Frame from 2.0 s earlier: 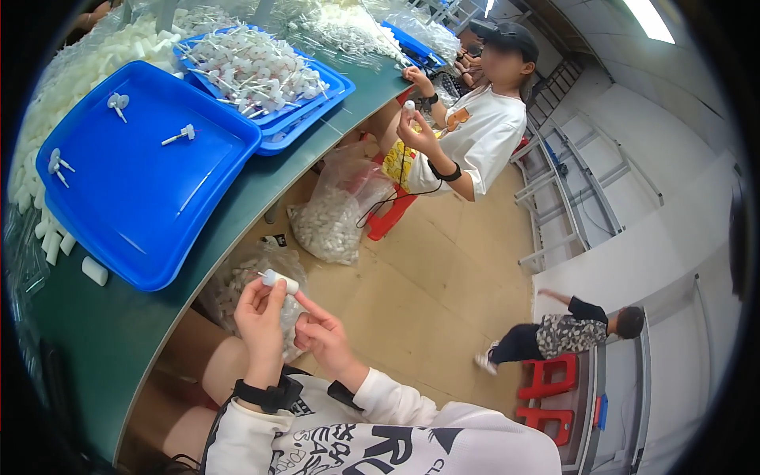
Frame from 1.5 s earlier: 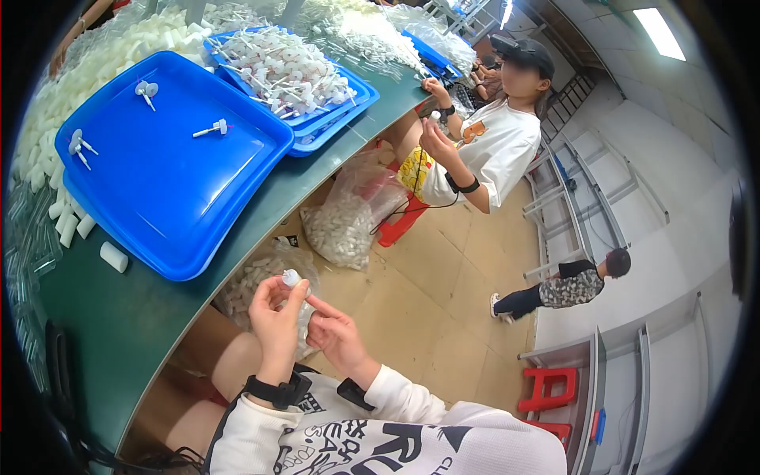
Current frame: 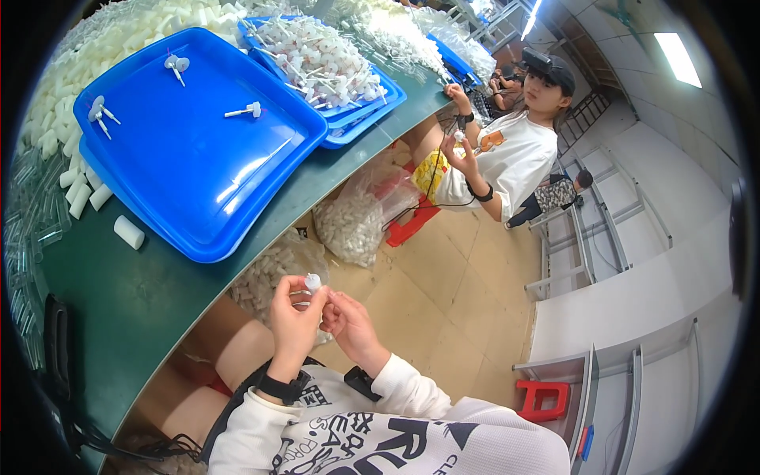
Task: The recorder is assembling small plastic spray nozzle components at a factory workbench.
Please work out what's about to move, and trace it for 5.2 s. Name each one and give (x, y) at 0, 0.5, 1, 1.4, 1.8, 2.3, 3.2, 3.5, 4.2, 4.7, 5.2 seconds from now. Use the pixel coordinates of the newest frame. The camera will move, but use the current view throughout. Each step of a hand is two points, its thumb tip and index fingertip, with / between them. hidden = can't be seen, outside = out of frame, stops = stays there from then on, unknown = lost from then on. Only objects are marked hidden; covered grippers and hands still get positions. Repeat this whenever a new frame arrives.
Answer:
assembled white nozzle cartridge: (312, 284) (275, 315) (271, 323) (260, 325) (291, 251) (386, 187) (379, 206) (368, 205) (344, 229) (301, 242) (288, 250)
assembled white nozzle cartridge: hidden hidden hidden hidden (320, 253) (410, 188) (398, 193) (389, 191) (365, 205) (335, 237) (326, 240)
left hand: (324, 289)/(311, 283) (276, 312)/(277, 312) (272, 323)/(275, 322) (258, 312)/(265, 320) (307, 256)/(300, 264) (409, 197)/(395, 187) (393, 184)/(391, 185) (381, 183)/(378, 181) (356, 204)/(360, 207) (327, 236)/(328, 239) (314, 245)/(315, 245)
right hand: (336, 290)/(330, 301) (303, 278)/(304, 281) (284, 289)/(288, 284) (286, 285)/(290, 283) (321, 261)/(321, 255) (411, 205)/(408, 190) (404, 177)/(393, 174) (396, 175)/(386, 181) (376, 193)/(369, 195) (351, 224)/(346, 225) (341, 228)/(339, 229)

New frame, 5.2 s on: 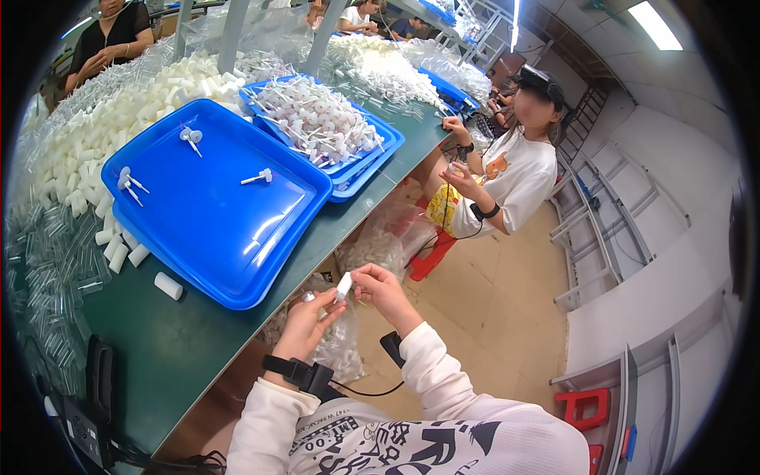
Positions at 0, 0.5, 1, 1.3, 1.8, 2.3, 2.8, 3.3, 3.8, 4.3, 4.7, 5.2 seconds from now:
assembled white nozzle cartridge: (310, 298) (318, 315) (327, 325) (337, 335) hidden hidden hidden hidden hidden hidden hidden hidden
assembled white nozzle cartridge: (343, 286) (352, 285) (365, 303) (352, 314) (337, 327) hidden hidden hidden hidden hidden hidden hidden
white foam cylinder: (169, 286) (169, 286) (169, 286) (169, 286) (169, 286) (169, 286) (159, 339) (156, 392) (152, 372) (147, 355) (160, 352) (162, 364)
nozzle stem with grey cap: (125, 182) (125, 182) (125, 182) (125, 182) (125, 182) (125, 182) (125, 182) (125, 182) (141, 194) (157, 175) (188, 310) (188, 323)
left hand: (332, 291)/(333, 292) (323, 291)/(327, 294) (328, 306)/(333, 305) (337, 303)/(352, 322) (307, 349)/(302, 355) (226, 449)/(206, 428) (162, 367)/(134, 343) (142, 366)/(152, 356) (132, 362)/(147, 358) (146, 359)/(137, 347) (158, 354)/(150, 340) (154, 363)/(153, 353)
right hand: (356, 274)/(354, 275) (368, 271)/(364, 268) (374, 285)/(359, 282) (342, 317)/(333, 321) (326, 310)/(322, 319) (302, 352)/(303, 352) (174, 315)/(163, 301) (125, 217)/(134, 210) (144, 187)/(153, 181) (160, 184)/(162, 171) (184, 319)/(185, 294) (185, 336)/(176, 321)

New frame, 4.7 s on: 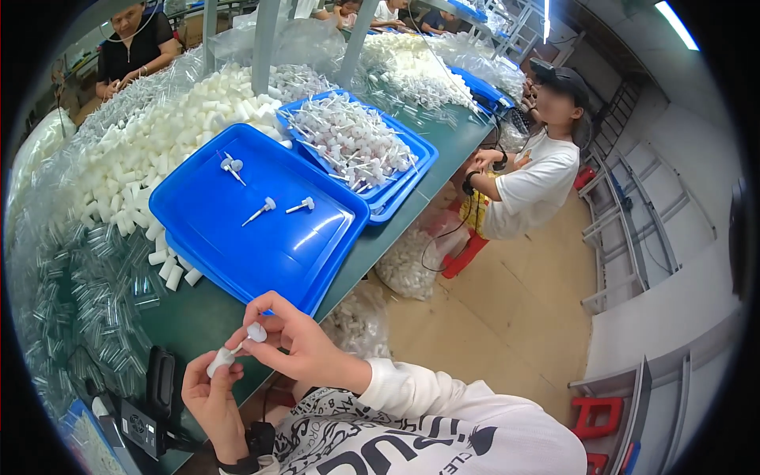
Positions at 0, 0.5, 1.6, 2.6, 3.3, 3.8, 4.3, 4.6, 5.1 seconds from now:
white foam cylinder: (221, 362) (223, 371) (241, 374) (221, 398) (216, 400) (171, 377) (223, 378) (231, 375) (241, 377)
nozzle stem with grey cap: (252, 336) (251, 344) (257, 336) (233, 388) (218, 395) (184, 392) (208, 400) (216, 394) (224, 391)
clear plastic tube: hidden hidden hidden hidden hidden hidden (240, 352) (251, 354) (262, 357)
left hand: (221, 365)/(212, 353) (216, 372)/(214, 363) (240, 380)/(224, 368) (228, 401)/(212, 393) (217, 408)/(188, 395) (153, 389)/(145, 359) (223, 384)/(214, 366) (233, 375)/(224, 363) (246, 379)/(234, 367)
right hand: (249, 344)/(250, 325) (248, 355)/(241, 344) (257, 343)/(240, 306) (239, 391)/(235, 379) (131, 283)/(135, 258) (121, 258)/(119, 237) (247, 355)/(222, 341) (259, 361)/(235, 347) (261, 368)/(240, 353)

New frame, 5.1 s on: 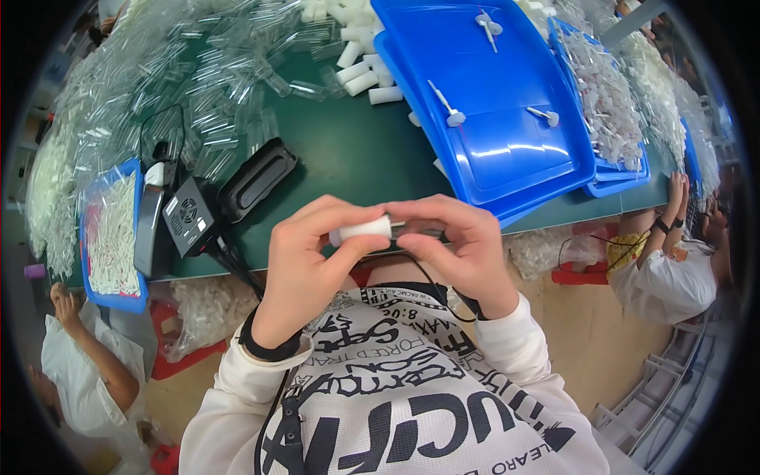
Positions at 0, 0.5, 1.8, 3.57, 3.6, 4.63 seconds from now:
white foam cylinder: (365, 232) (407, 231) (416, 289) (417, 306) (418, 303) (434, 310)
nozzle stem with grey cap: (336, 236) (376, 229) (382, 289) (390, 308) (391, 306) (408, 311)
clear plastic tube: (418, 230) (425, 234) (424, 290) (426, 305) (427, 303) (442, 308)
left hand: (377, 242)/(373, 218) (374, 240)/(377, 199) (374, 306)/(373, 279) (380, 316)/(385, 293) (380, 314)/(385, 290) (396, 312)/(404, 291)
right hand: (406, 241)/(396, 208) (412, 245)/(411, 211) (412, 305)/(421, 263) (410, 319)/(411, 282) (411, 318)/(412, 281) (433, 317)/(421, 284)

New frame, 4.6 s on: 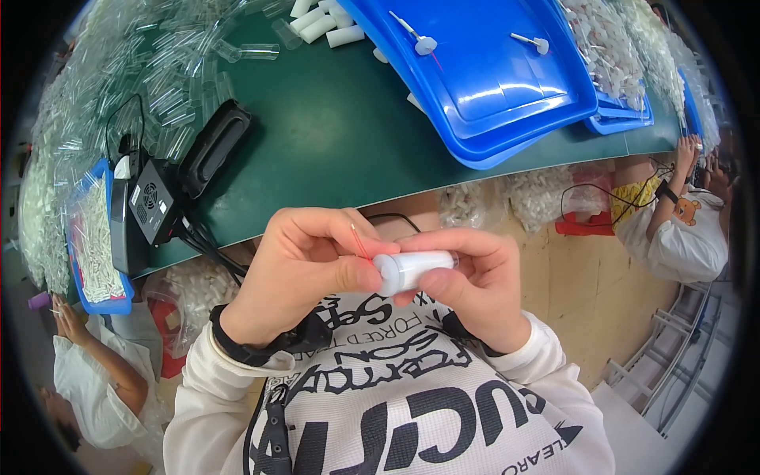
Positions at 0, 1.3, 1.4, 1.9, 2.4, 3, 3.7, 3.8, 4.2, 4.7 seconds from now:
nozzle stem with grey cap: hidden outside outside outside outside outside (540, 110) (565, 109) (569, 119) (508, 161)
white foam cylinder: (346, 36) (346, 36) (346, 36) (346, 36) (346, 36) (346, 36) (344, 39) (343, 36) (398, 100) (416, 141)
clear plastic tube: hidden hidden hidden hidden hidden hidden hidden hidden (269, 164) (344, 252)
left hand: (372, 276)/(379, 249) (397, 253)/(381, 208) (389, 236)/(372, 188) (406, 132)/(378, 77) (241, 68)/(250, 54) (343, 93)/(351, 42) (335, 53)/(320, 40) (336, 56)/(308, 46) (397, 137)/(319, 139) (395, 162)/(366, 178)
right hand: (420, 279)/(402, 239) (479, 203)/(494, 200) (479, 208)/(497, 203) (541, 57)/(543, 38) (500, 10)/outside outside (541, 113)/(544, 82) (561, 111)/(574, 77) (551, 125)/(582, 75) (481, 181)/(511, 140)

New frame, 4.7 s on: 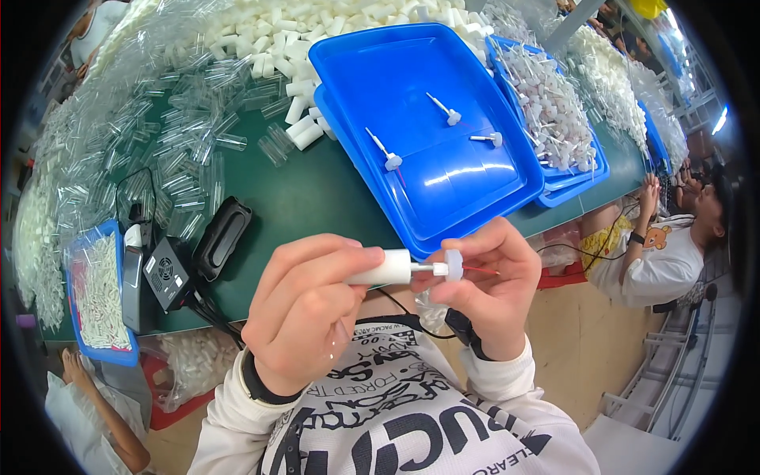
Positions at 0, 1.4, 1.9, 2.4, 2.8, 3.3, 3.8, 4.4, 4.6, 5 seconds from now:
nozzle stem with grey cap: (446, 267) (438, 291) (468, 268) (450, 264) (449, 282) (431, 264) (413, 276) (415, 295) (416, 277) (425, 275)
white foam cylinder: (380, 267) (404, 289) (431, 268) (415, 266) (416, 284) (401, 274) (392, 285) (394, 303) (386, 289) (397, 286)
clear plastic tube: (337, 337) (334, 309) (368, 267) (371, 274) (375, 290) (373, 285) (385, 288) (385, 307) (379, 292) (390, 289)
left hand: (367, 278)/(349, 295) (381, 292)/(352, 308) (377, 282)/(382, 253) (389, 288)/(388, 253) (392, 302)/(391, 270) (393, 291)/(392, 253) (404, 295)/(407, 259) (404, 309)/(399, 286) (400, 297)/(394, 275) (411, 301)/(403, 270)
right hand: (425, 285)/(448, 253) (430, 304)/(435, 266) (444, 277)/(450, 239) (426, 277)/(426, 253) (432, 292)/(430, 276) (434, 282)/(434, 253) (421, 293)/(422, 264) (420, 303)/(419, 280) (423, 296)/(419, 267) (432, 286)/(424, 258)

